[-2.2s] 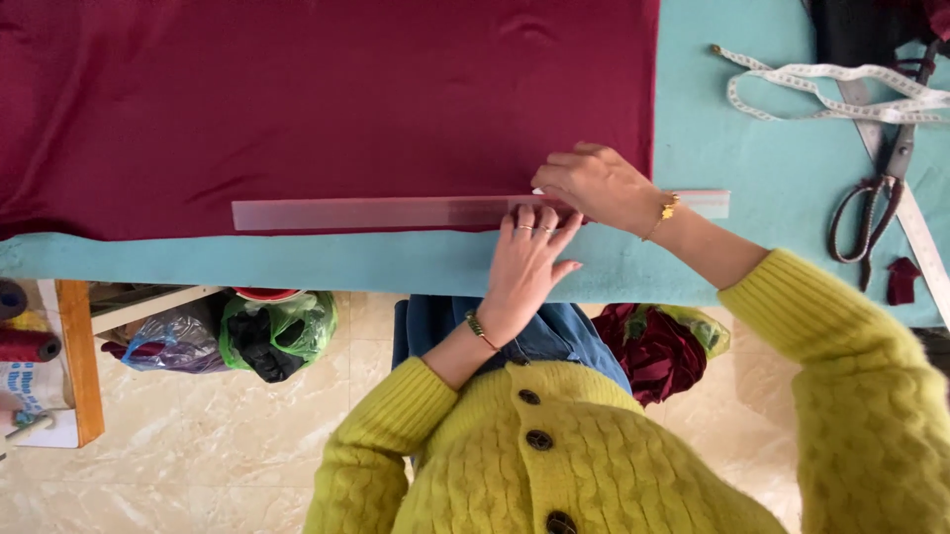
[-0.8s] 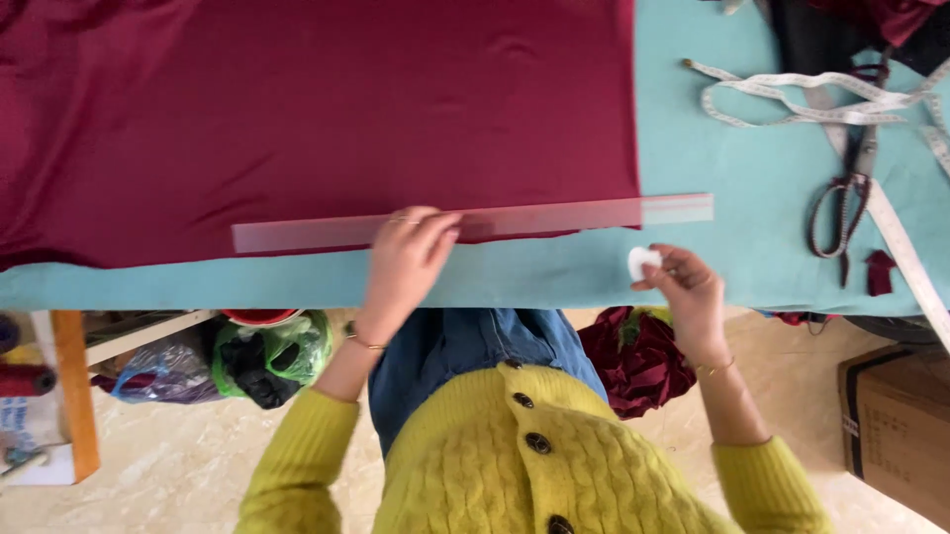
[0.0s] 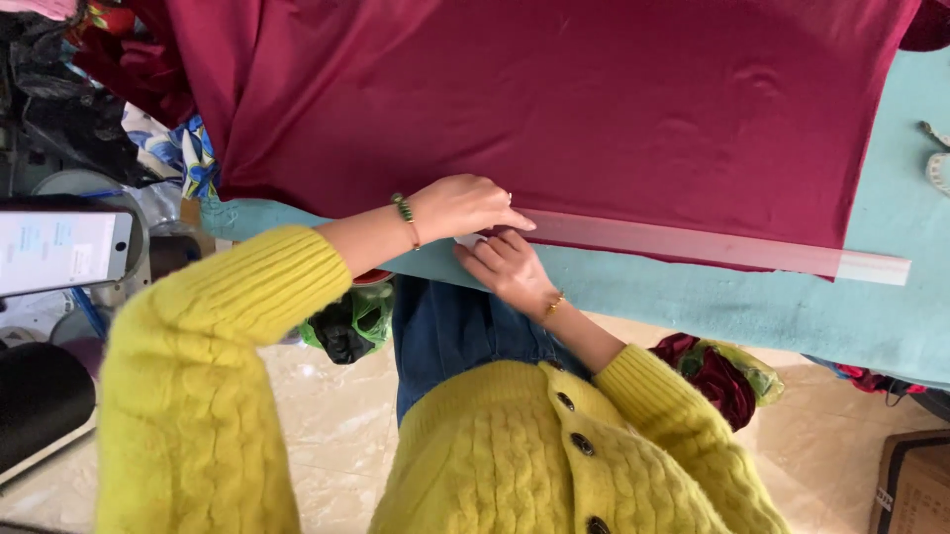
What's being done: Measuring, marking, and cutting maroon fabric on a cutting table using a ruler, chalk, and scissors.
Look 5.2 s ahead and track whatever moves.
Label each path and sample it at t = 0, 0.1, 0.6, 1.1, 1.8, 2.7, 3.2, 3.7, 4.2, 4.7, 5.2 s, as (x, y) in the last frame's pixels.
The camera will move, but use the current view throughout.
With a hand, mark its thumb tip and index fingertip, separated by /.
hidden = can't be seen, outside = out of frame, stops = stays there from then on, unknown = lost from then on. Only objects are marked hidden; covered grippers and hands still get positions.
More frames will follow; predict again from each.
clear plastic ruler: (675, 245) (672, 241) (681, 238) (682, 235) (690, 243) (690, 242) (707, 245) (720, 246) (733, 252) (743, 250) (764, 234)
white tailor's chalk: (468, 240) (458, 238) (460, 231) (467, 232) (614, 261) (754, 274) (831, 277) (865, 289) (868, 289) (912, 282) (869, 279)
left hand: (487, 218)/(528, 226) (488, 216)/(538, 226) (489, 218)/(547, 225) (494, 214)/(546, 223) (632, 232)/(627, 245) (719, 241)/(726, 259) (731, 240)/(788, 260) (791, 249)/(819, 267) (796, 250)/(836, 271) (769, 268)/(803, 249) (766, 260)/(769, 230)
right hand: (461, 243)/(466, 252) (450, 239)/(462, 254) (452, 237)/(459, 250) (461, 246)/(461, 251) (601, 264)/(608, 279) (739, 282)/(738, 295) (813, 284)/(810, 298) (846, 292)/(857, 310) (849, 291)/(860, 307) (902, 285)/(913, 280) (868, 283)/(880, 276)

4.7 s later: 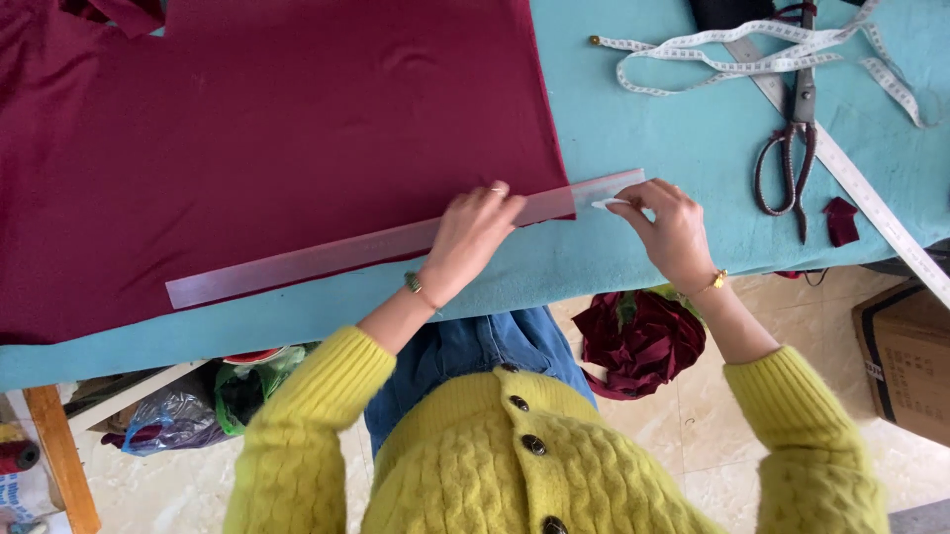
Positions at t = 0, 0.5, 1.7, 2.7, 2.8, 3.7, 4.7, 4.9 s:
clear plastic ruler: (411, 239) (410, 221) (584, 59) stops
white tailor's chalk: (609, 203) (566, 216) (648, 145) stops
large black tailor's scissors: (800, 128) (800, 128) (800, 128) (923, 191) outside (695, 181) (674, 193) (675, 195)
large maroon fabric sheet: (267, 141) (267, 141) (267, 141) (267, 141) (267, 141) (398, 158) (407, 157) (409, 158)
left hand: (505, 231)/(516, 205) (466, 233)/(441, 208) (240, 285)/(180, 277) (577, 252)/(573, 236) (577, 245)/(572, 227) (581, 219)/(587, 217) stops
right hand: (610, 207)/(617, 199) (570, 219)/(581, 208) (649, 177)/(657, 134) outside outside (747, 168)/(676, 199) (709, 194)/(650, 196) (698, 195)/(650, 197)

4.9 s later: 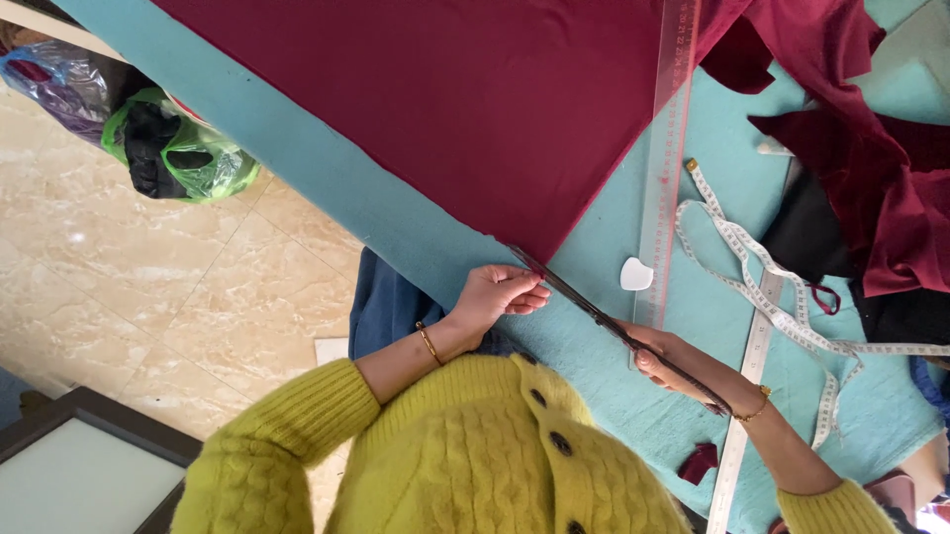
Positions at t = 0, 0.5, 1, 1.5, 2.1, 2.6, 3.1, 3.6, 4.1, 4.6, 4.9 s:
left hand: (539, 277)/(543, 279) (530, 304)/(526, 305) (500, 272)/(511, 253) stops
right hand: (628, 346)/(598, 312) (652, 362)/(615, 329) (641, 341)/(600, 329) (655, 345)/(611, 339) (639, 335)/(608, 324) (636, 336)/(613, 322) (632, 335)/(612, 321) (631, 329)/(611, 320) (625, 323)/(605, 311) (624, 322)/(603, 315) (618, 322)/(597, 313)

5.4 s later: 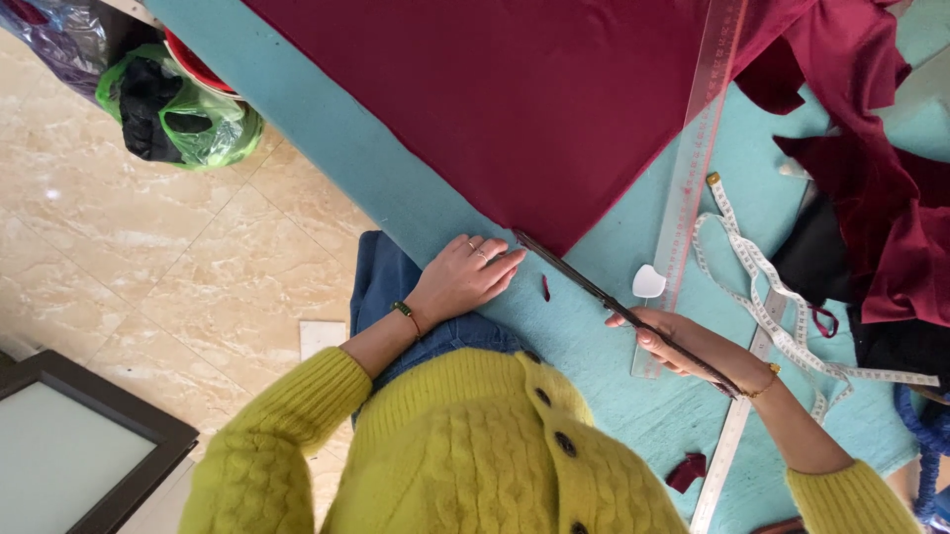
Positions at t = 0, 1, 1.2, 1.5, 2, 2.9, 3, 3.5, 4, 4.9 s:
large black tailor's scissors: (625, 313) (606, 304) (601, 301) (591, 292) (590, 289) (534, 240) (521, 228) (497, 210) (474, 191) (411, 137)
large maroon fabric sheet: (505, 82) (506, 77) (504, 75) (504, 72) (503, 70) (505, 44) (503, 37) (498, 22) (500, 9) (496, 1)
long thin maroon fabric strip: hidden hidden hidden hidden hidden (477, 204) (472, 198) (459, 195) (451, 190) (435, 173)
left hand: (512, 267)/(519, 256) (496, 229)/(493, 231) (493, 229)/(491, 232) (496, 231)/(491, 237) (491, 231)/(493, 234) (489, 236)/(488, 243) (488, 237)/(485, 244) (485, 248)/(481, 254) (489, 257)/(481, 261) (484, 267)/(480, 268)
right hand: (632, 327)/(610, 327) (626, 329)/(589, 310) (619, 324)/(584, 306) (605, 319)/(576, 299) (592, 310)/(579, 297) (540, 252)/(526, 251) (524, 241)/(512, 245) (494, 215)/(500, 242) (470, 196)/(489, 225) (404, 134)/(429, 166)

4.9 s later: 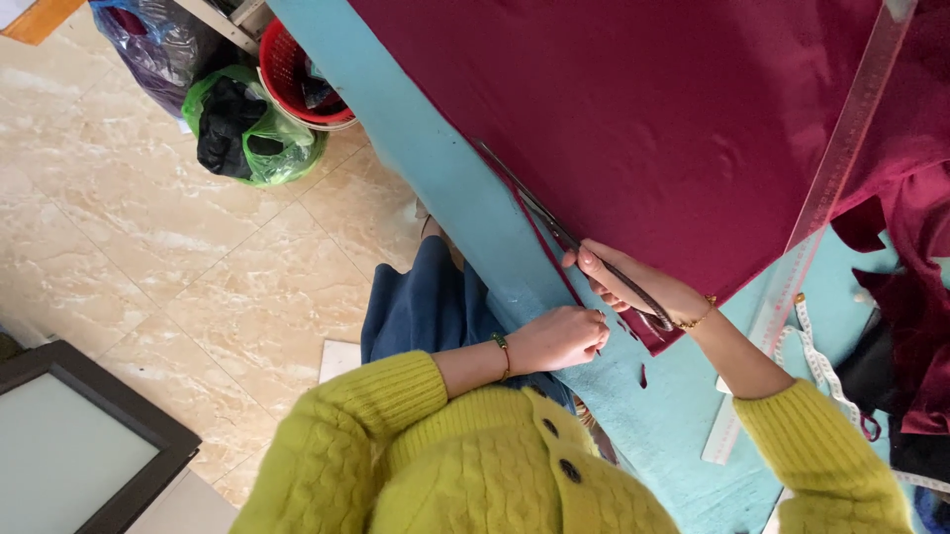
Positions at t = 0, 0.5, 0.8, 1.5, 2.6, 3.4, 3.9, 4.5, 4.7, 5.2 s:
large black tailor's scissors: (576, 245) (551, 215) (545, 209) (515, 175) (485, 143) (746, 407) (780, 469) (695, 502) (622, 488) (619, 443)
large maroon fabric sheet: (631, 119) (631, 119) (631, 119) (631, 119) (631, 119) (631, 119) (602, 140) (579, 104) (588, 75) (607, 65)
long thin maroon fabric strip: (546, 252) (536, 239) (531, 237) (529, 234) (524, 225) (540, 229) stops
left hand: (589, 347)/(587, 348) (588, 346)/(584, 351) (585, 348)/(580, 353) (583, 351)/(577, 354) (582, 350)/(578, 355) (636, 360)/(628, 329) (657, 351)/(664, 332) (663, 353)/(666, 342) (660, 355)/(660, 341) (640, 357)/(655, 344)
right hand: (577, 245)/(582, 269) (551, 217)/(551, 240) (545, 212)/(553, 238) (513, 169)/(516, 202) (476, 144)/(496, 178) (770, 435)/(711, 397) (805, 494)/(740, 453) outside/(658, 476) (620, 512)/(617, 519) (632, 477)/(598, 414)

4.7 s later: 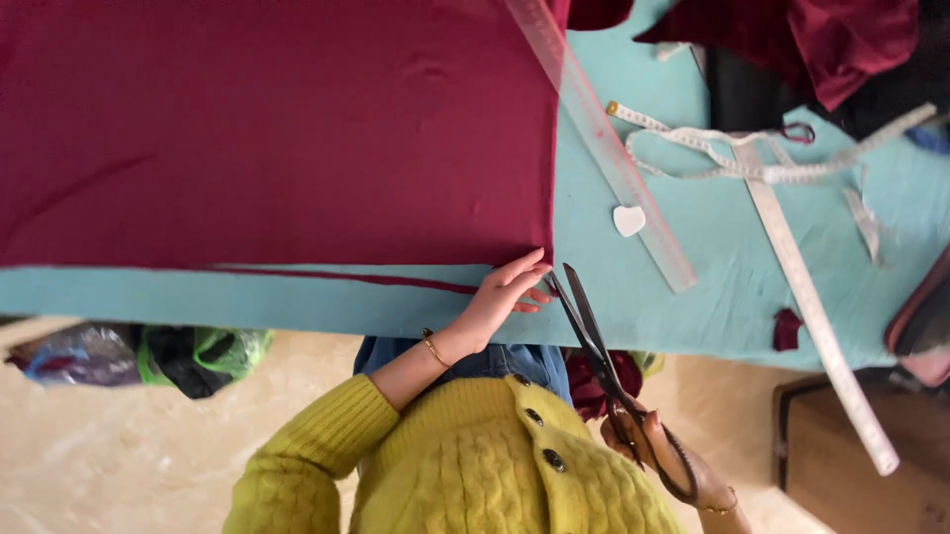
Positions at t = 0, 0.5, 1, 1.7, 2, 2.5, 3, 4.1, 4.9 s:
large black tailor's scissors: (615, 389) (545, 379) (544, 371) (585, 370) (642, 330) (653, 246) (634, 233) (578, 230) (523, 237)
large maroon fabric sheet: (282, 126) (278, 111) (278, 110) (259, 128) (304, 160) (372, 160) (379, 148) (391, 130) (377, 123)
left hand: (534, 270)/(541, 249) (526, 284)/(539, 256) (520, 285)/(536, 260) (541, 317)/(549, 291) (553, 307)/(549, 265) (555, 294)/(548, 260) (552, 292)/(546, 259) (556, 294)/(548, 261) (560, 305)/(551, 270)
right hand: (631, 408)/(625, 420) (558, 406)/(526, 362) (545, 391)/(531, 352) (595, 382)/(562, 359) (663, 346)/(615, 320) (682, 261)/(637, 241) (659, 251)/(618, 226) (585, 242)/(582, 246) (523, 246)/(549, 254)

